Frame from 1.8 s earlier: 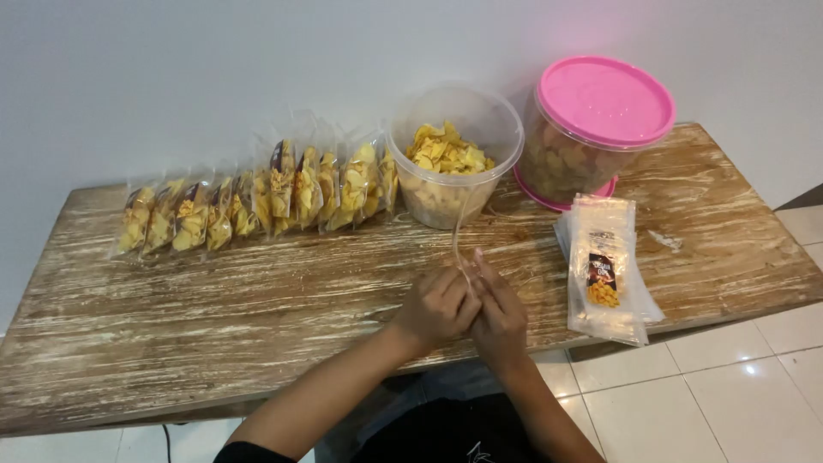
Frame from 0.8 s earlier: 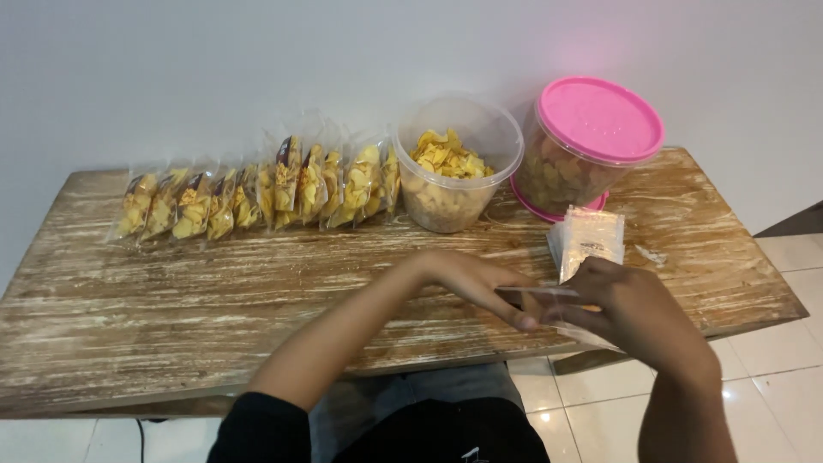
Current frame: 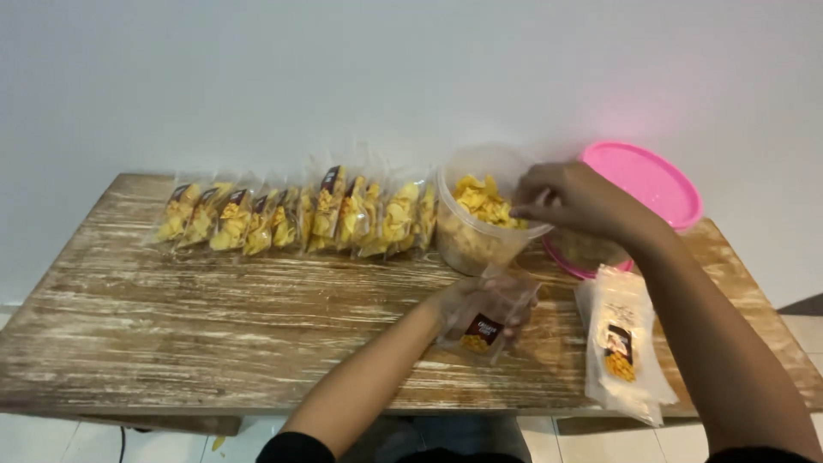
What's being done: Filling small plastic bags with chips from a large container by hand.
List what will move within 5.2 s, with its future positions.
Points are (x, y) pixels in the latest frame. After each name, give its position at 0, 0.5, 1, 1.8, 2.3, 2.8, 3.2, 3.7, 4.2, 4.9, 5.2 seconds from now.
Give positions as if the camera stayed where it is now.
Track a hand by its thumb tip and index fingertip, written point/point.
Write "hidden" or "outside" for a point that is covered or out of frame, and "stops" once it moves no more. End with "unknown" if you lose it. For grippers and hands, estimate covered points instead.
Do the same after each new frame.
clear labeled chip bag: (489, 316) (478, 304) (474, 302) (478, 299) (477, 299) (479, 300) (473, 297) (466, 297) (468, 303) (470, 297) (470, 293)
handful of yellow chips: hidden hidden hidden hidden hidden hidden hidden (518, 178) (502, 236) hidden hidden
left hand: (499, 277)/(534, 305) (503, 266)/(527, 263) (492, 277)/(507, 266) (497, 257)/(511, 251) (500, 259)/(512, 250) (498, 267)/(518, 251) (484, 278)/(523, 259) (477, 273)/(515, 262) (485, 294)/(507, 263) (481, 280)/(502, 262) (479, 261)/(522, 239)
right hand: (520, 221)/(519, 208) (482, 257)/(460, 241) (496, 254)/(480, 238) (496, 255)/(485, 235) (506, 246)/(490, 239) (509, 244)/(492, 237) (515, 233)/(493, 228) (518, 195)/(511, 182) (503, 254)/(493, 227) (515, 256)/(492, 252) (523, 207)/(524, 200)

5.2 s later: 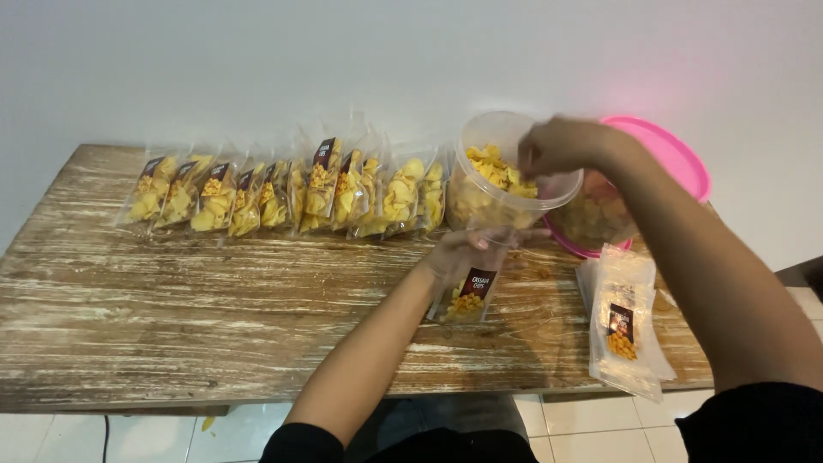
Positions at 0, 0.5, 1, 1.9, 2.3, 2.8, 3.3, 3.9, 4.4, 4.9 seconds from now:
handful of yellow chips: hidden hidden hidden hidden hidden hidden hidden (506, 158) (507, 193) (502, 215)
left hand: (484, 243)/(529, 220) (485, 243)/(530, 214) (486, 245)/(521, 226) (495, 248)/(532, 227) (496, 244)/(521, 238) (500, 246)/(520, 241) (491, 254)/(525, 235) (490, 264)/(524, 240) (482, 262)/(516, 246) (490, 268)/(521, 248)
right hand: (525, 185)/(525, 177) (519, 227)/(512, 220) (506, 218)/(488, 221) (480, 208)/(463, 192) (482, 212)/(459, 196) (488, 233)/(491, 235) (511, 195)/(496, 194) (519, 176)/(499, 160) (521, 213)/(511, 205) (521, 224)/(510, 218)

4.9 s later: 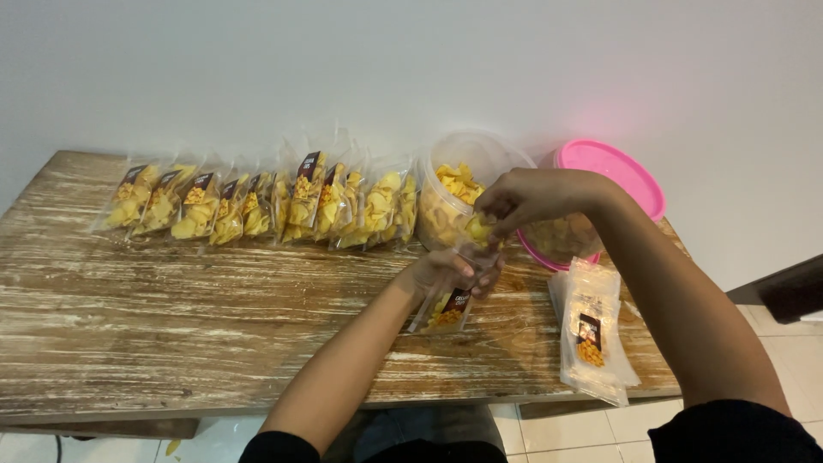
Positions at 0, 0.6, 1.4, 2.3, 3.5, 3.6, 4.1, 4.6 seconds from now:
clear labeled chip bag: (453, 292) (451, 291) (451, 290) (452, 292) (404, 291) (410, 294) (416, 272) (422, 280)
left hand: (468, 278)/(497, 260) (469, 280)/(496, 260) (462, 282)/(497, 262) (466, 280)/(507, 240) (407, 275)/(450, 260) (417, 279)/(450, 267) (418, 240)/(455, 225) (437, 263)/(446, 254)
right hand: (497, 236)/(487, 231) (498, 241)/(491, 233) (500, 243)/(476, 240) (493, 237)/(473, 230) (464, 229)/(462, 212) (445, 253)/(435, 244) (473, 226)/(459, 235) (464, 242)/(452, 236)

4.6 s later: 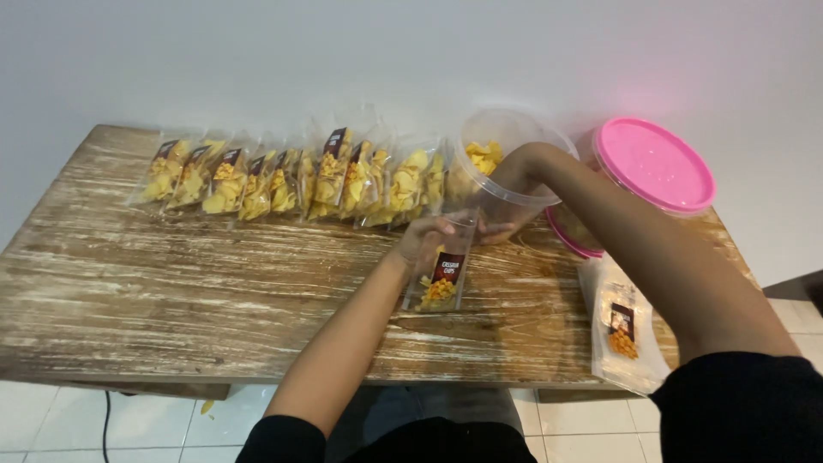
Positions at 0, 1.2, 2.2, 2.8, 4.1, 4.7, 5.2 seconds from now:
clear labeled chip bag: (442, 261) (440, 257) (448, 264) (475, 261) (469, 270) (467, 264) (463, 261)
handful of yellow chips: hidden hidden (513, 168) (517, 152) (511, 209) (483, 244) hidden
left hand: (458, 244)/(468, 235) (443, 227)/(478, 214) (460, 237)/(493, 230) (486, 236)/(524, 221) (478, 248)/(526, 235) (478, 243)/(523, 226) (465, 223)/(490, 213)
right hand: (488, 223)/(475, 217) (487, 207)/(468, 202) (522, 184)/(504, 166) (530, 160)/(514, 138) (523, 208)/(503, 196) (498, 212)/(493, 216) (511, 220)/(502, 218)

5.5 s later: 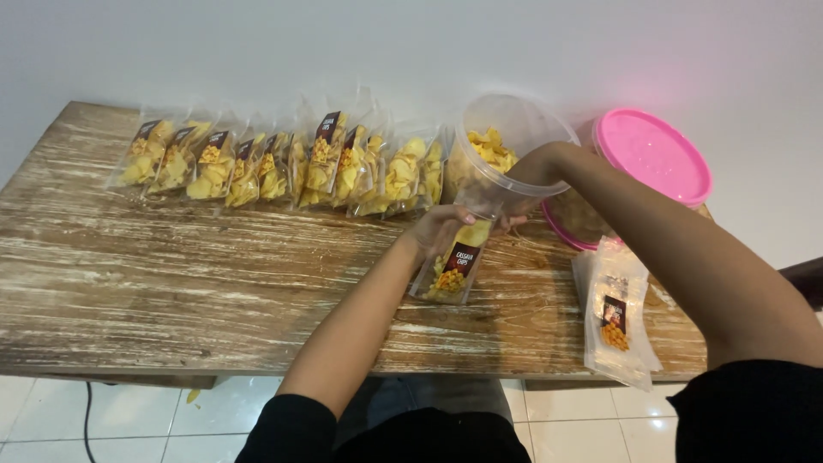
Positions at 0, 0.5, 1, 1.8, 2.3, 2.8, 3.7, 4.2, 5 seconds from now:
handful of yellow chips: hidden hidden hidden hidden hidden (522, 165) (490, 204) (485, 216) hidden
left hand: (471, 210)/(491, 204) (475, 219)/(495, 210) (480, 221)/(503, 209) (484, 225)/(518, 218) (483, 222)/(513, 218) (471, 232)/(511, 225) (482, 241)/(507, 222) (483, 244)/(495, 223) (479, 224)/(531, 210)
right hand: (507, 217)/(502, 215) (503, 226)/(507, 232) (510, 218)/(501, 224) (487, 178)/(470, 180) (505, 187)/(485, 183) (524, 167)/(514, 162) (498, 204)/(490, 201) (499, 226)/(498, 228) (496, 182)/(479, 183)

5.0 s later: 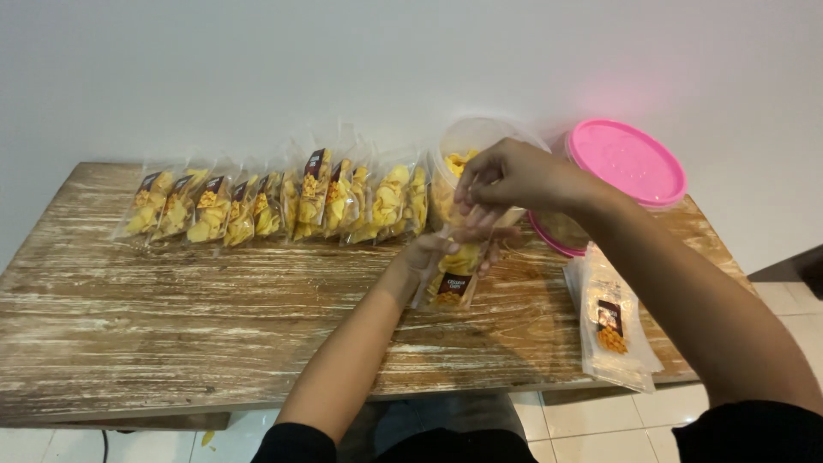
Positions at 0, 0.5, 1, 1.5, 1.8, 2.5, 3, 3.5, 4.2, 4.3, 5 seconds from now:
clear labeled chip bag: (454, 268) (460, 283) (452, 256) (460, 247) (454, 260) (448, 267) (446, 273) (452, 272) (439, 283) (436, 280) (392, 164)
clear labeled chip bag: (611, 315) (611, 315) (621, 326) (583, 301) (532, 295) stops
left hand: (455, 244)/(505, 225) (477, 240)/(501, 238) (430, 215)/(445, 219) (452, 219)/(465, 233) (442, 242)/(442, 239) (436, 235)/(435, 232) (442, 235)/(436, 232) (441, 233)/(440, 231) (438, 237)/(440, 236) (432, 234)/(435, 233) (395, 194)/(390, 182)
right hand: (468, 203)/(454, 205) (485, 264)/(485, 252) (470, 242)/(491, 205) (479, 237)/(486, 232) (479, 231)/(482, 228) (464, 237)/(463, 229) (459, 240)/(460, 234) (465, 237)/(467, 230) (448, 244)/(449, 238) (450, 243)/(453, 238) (422, 126)/(421, 128)

